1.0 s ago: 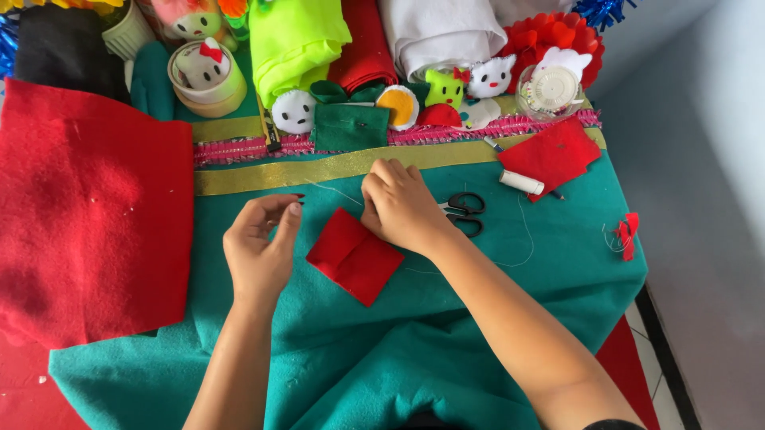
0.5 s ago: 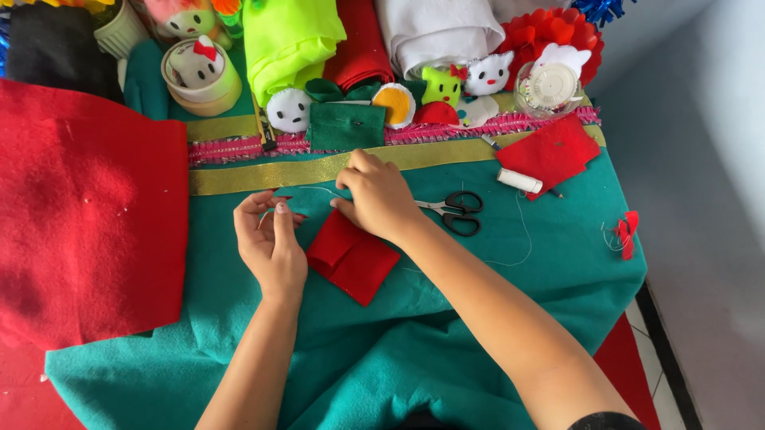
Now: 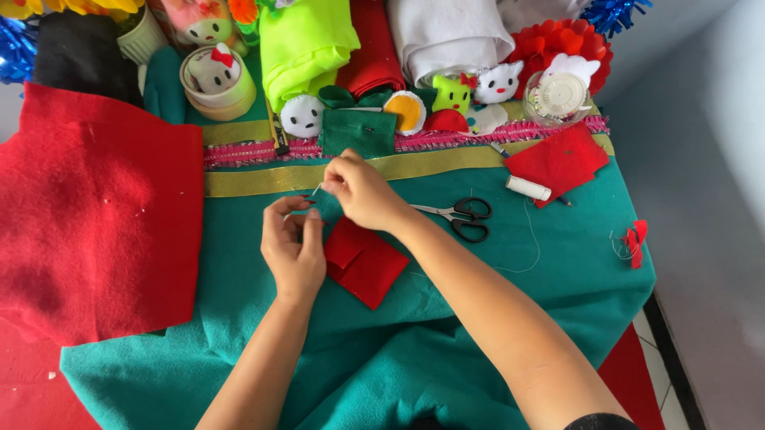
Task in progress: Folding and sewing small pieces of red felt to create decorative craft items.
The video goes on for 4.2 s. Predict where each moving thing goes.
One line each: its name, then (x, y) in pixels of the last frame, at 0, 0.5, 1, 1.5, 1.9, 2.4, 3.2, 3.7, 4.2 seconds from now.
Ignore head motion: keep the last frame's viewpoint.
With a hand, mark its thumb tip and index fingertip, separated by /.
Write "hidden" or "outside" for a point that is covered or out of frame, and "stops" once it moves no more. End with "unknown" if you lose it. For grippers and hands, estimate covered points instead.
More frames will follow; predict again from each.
sewing needle: (306, 203) (317, 205) (328, 207) (336, 207) (333, 210) (401, 217) (494, 225) hidden hidden
short piece of white thread: (317, 190) (323, 200) (494, 224) (617, 241) hidden hidden (618, 245) stops
black-handled scissors: (457, 215) (457, 215) (457, 215) (457, 215) (457, 215) (457, 215) (457, 215) (455, 223) (448, 230)
left hand: (310, 212)/(300, 203) (341, 212)/(342, 205) (319, 205)/(333, 209) (326, 207)/(337, 207) (322, 207)/(337, 212) (320, 241)/(330, 239) (350, 271)/(328, 240) (330, 255)/(314, 240) (324, 251)/(314, 241)
right hand: (324, 184)/(332, 187) (325, 199)/(327, 208) (394, 203)/(393, 216) (628, 242)/(632, 246) (630, 211)/(628, 211) (579, 225)/(578, 231) (506, 239)/(511, 234) (489, 200)/(495, 201) (466, 209)/(479, 207)

